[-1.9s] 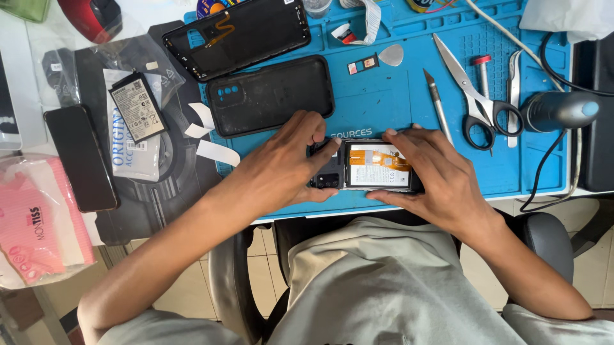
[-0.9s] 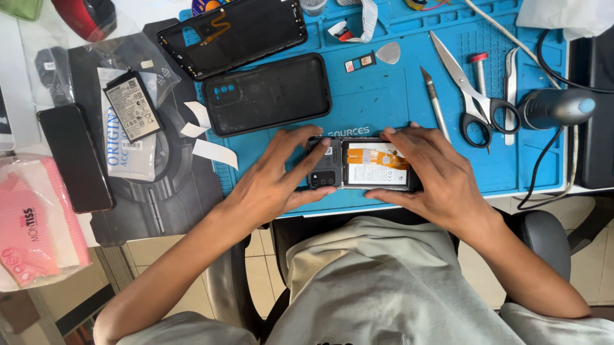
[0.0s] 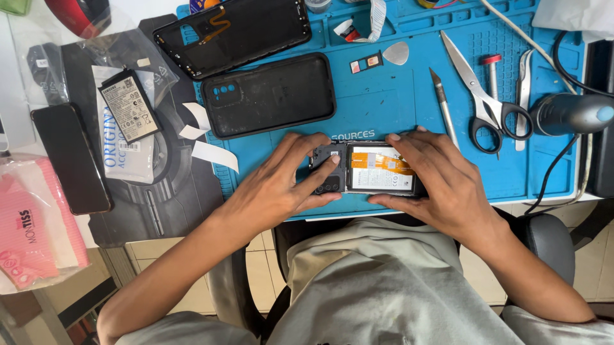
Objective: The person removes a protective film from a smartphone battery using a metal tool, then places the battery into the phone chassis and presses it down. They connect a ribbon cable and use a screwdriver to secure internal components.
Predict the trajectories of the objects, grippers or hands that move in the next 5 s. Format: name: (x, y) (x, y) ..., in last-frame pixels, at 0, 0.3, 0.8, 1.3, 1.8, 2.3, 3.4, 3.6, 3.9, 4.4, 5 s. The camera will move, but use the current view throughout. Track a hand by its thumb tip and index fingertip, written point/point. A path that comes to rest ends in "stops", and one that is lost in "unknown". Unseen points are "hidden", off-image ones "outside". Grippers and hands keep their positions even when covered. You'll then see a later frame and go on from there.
opened smartphone with exposed battery: (366, 168) (366, 168) (365, 166) (366, 168) (365, 167) (361, 170) (360, 171) (356, 177) (363, 172) (377, 191) (391, 190)
left hand: (334, 199)/(335, 158) (338, 200)/(338, 157) (336, 199)/(339, 159) (340, 199)/(333, 149) (324, 192)/(329, 162) (325, 193)/(323, 147) (329, 199)/(310, 143) (331, 198)/(317, 148) (335, 184)/(331, 159) (377, 198)/(370, 180) (408, 193)/(388, 174)
right hand: (373, 201)/(393, 137) (373, 201)/(393, 137) (372, 199)/(392, 137) (373, 199)/(393, 137) (373, 201)/(393, 137) (365, 204)/(378, 144) (335, 172)/(333, 135) (331, 167)/(331, 148) (373, 150)/(365, 137) (425, 182)/(414, 155) (431, 178)/(431, 156)

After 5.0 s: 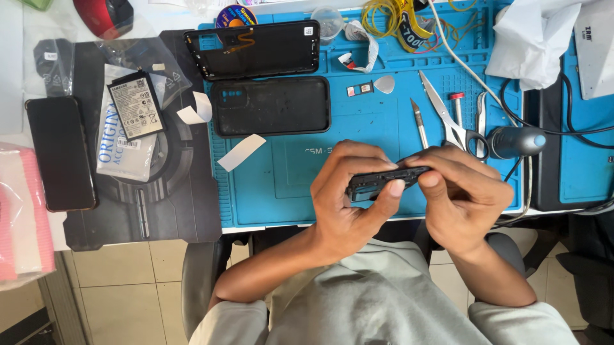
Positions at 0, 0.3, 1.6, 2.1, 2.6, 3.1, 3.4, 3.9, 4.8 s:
opened smartphone with exposed battery: (386, 182) (386, 185) (386, 166) (378, 181) (381, 182) (383, 174) (347, 137) (373, 191) (323, 186)
left hand: (402, 181)/(386, 165) (408, 188)/(384, 172) (374, 163)/(388, 146) (364, 151)/(385, 141) (363, 148)/(384, 150) (362, 133)/(399, 122) (307, 90)/(364, 64) (341, 137)/(380, 103) (284, 135)/(328, 102)
right hand: (419, 171)/(416, 157) (416, 180)/(415, 162) (413, 155)/(413, 135) (408, 151)/(404, 139) (416, 165)/(415, 147) (503, 157)/(505, 135) (492, 149)/(504, 135) (416, 149)/(425, 129) outside

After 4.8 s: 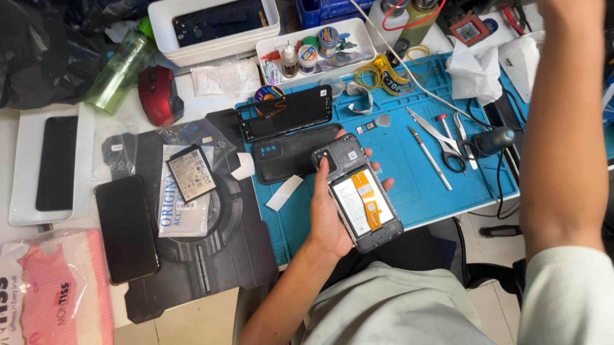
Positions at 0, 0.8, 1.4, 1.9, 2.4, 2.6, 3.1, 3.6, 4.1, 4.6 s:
opened smartphone with exposed battery: (357, 193) (341, 184) (350, 189) (422, 252) (407, 234) (400, 227) (397, 225) (377, 216) (359, 185) (361, 183)
silver precision screwdriver with red cap: (449, 136) (449, 136) (456, 111) (410, 109) (341, 120) (335, 124) (334, 125) (374, 112) (428, 155) (424, 152)
left hand: (322, 159)/(346, 133) (312, 158)/(335, 131) (339, 160)/(361, 154) (432, 226)/(449, 228) (415, 215)/(433, 218) (405, 202)/(424, 207) (401, 200)/(421, 204) (375, 189)/(395, 186) (353, 165)/(355, 152) (358, 166)/(356, 151)
right hand: (479, 3)/(467, 3) (494, 47)/(489, 41) (463, 90)/(462, 78) (423, 96)/(429, 74) (345, 120)/(358, 93) (343, 123)/(354, 100) (339, 125)/(349, 100) (380, 111)/(405, 88) (434, 155)/(481, 145) (430, 152)/(473, 144)

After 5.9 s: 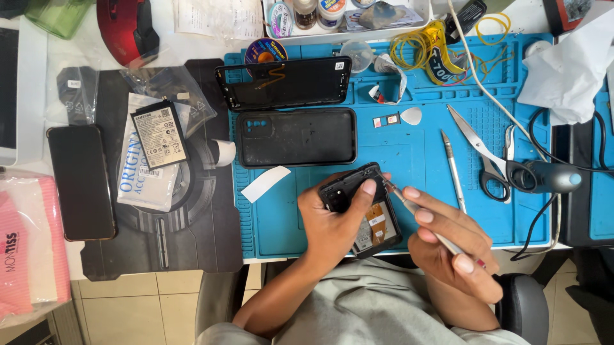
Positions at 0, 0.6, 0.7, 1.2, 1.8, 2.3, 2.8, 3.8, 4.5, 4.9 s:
opened smartphone with exposed battery: (361, 211) (361, 215) (362, 215) (363, 219) (365, 216) (357, 214) (336, 223) (346, 218) (354, 213) (354, 213)
silver precision screwdriver with red cap: (430, 223) (435, 227) (437, 227) (448, 238) (446, 232) (410, 214) (358, 134) (429, 170) stops
left hand: (372, 182)/(377, 174) (378, 183)/(380, 181) (379, 184)/(381, 181) (384, 191)/(384, 184) (384, 194)/(386, 183) (368, 190)/(368, 182) (325, 209)/(318, 185) (346, 192)/(342, 173) (356, 188)/(345, 168) (357, 190)/(347, 168)
right hand: (425, 224)/(468, 247) (439, 230)/(482, 250) (439, 226)/(483, 248) (433, 239)/(514, 267) (447, 262)/(512, 258) (423, 228)/(449, 221) (372, 130)/(376, 121) (462, 162)/(487, 141) (455, 170)/(472, 149) (458, 167)/(475, 148)

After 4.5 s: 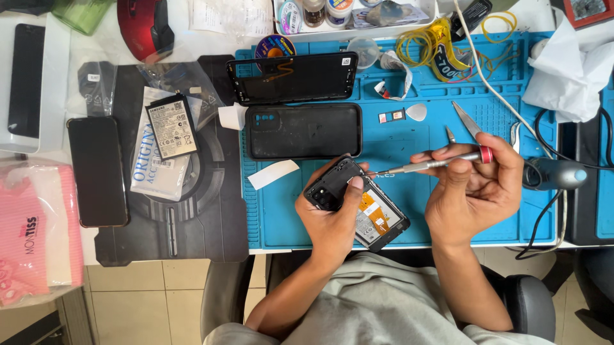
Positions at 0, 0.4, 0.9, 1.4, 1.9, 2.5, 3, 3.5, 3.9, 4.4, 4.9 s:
opened smartphone with exposed battery: (357, 203) (358, 203) (357, 203) (357, 203) (357, 205) (358, 205) (357, 205) (355, 202) (354, 200) (339, 206) (339, 204)
silver precision screwdriver with red cap: (433, 164) (436, 163) (428, 155) (431, 159) (434, 173) (438, 185) (398, 223) (397, 194) (393, 190) (371, 131) (348, 126)
left hand: (359, 178)/(350, 158) (361, 180)/(351, 159) (361, 180)/(352, 160) (361, 179)/(351, 159) (362, 181)/(354, 167) (364, 182)/(357, 169) (365, 182)/(357, 168) (332, 190)/(343, 160) (327, 190)/(341, 158) (305, 211)/(315, 168) (316, 207)/(318, 168)
right hand: (459, 159)/(476, 140) (461, 156)/(479, 139) (453, 145)/(467, 128) (457, 151)/(474, 135) (467, 170)/(488, 156) (469, 191)/(497, 173) (396, 235)/(412, 238) (398, 212)/(415, 195) (394, 199)/(419, 182) (392, 127)/(396, 116) (364, 122)/(367, 116)

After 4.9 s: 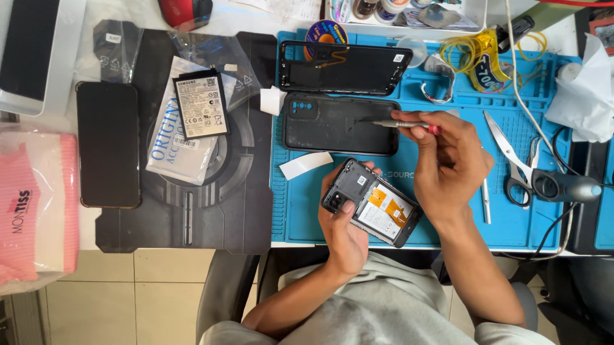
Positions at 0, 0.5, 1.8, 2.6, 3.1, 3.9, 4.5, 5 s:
silver precision screwdriver with red cap: (399, 125) (445, 142) (443, 185) (444, 193) (442, 200) (424, 194) (432, 160) (401, 124)
left hand: (351, 204)/(351, 164) (373, 201)/(354, 162) (379, 183)/(363, 162) (381, 183)/(362, 165) (382, 183)/(366, 166) (379, 187)/(365, 167) (311, 193)/(348, 162) (304, 192)/(343, 161)
right hand: (416, 122)/(423, 116) (471, 141)/(491, 129) (467, 187)/(490, 178) (470, 201)/(494, 190) (449, 201)/(467, 198) (429, 207)/(443, 192) (449, 151)/(461, 136) (414, 117)/(423, 116)

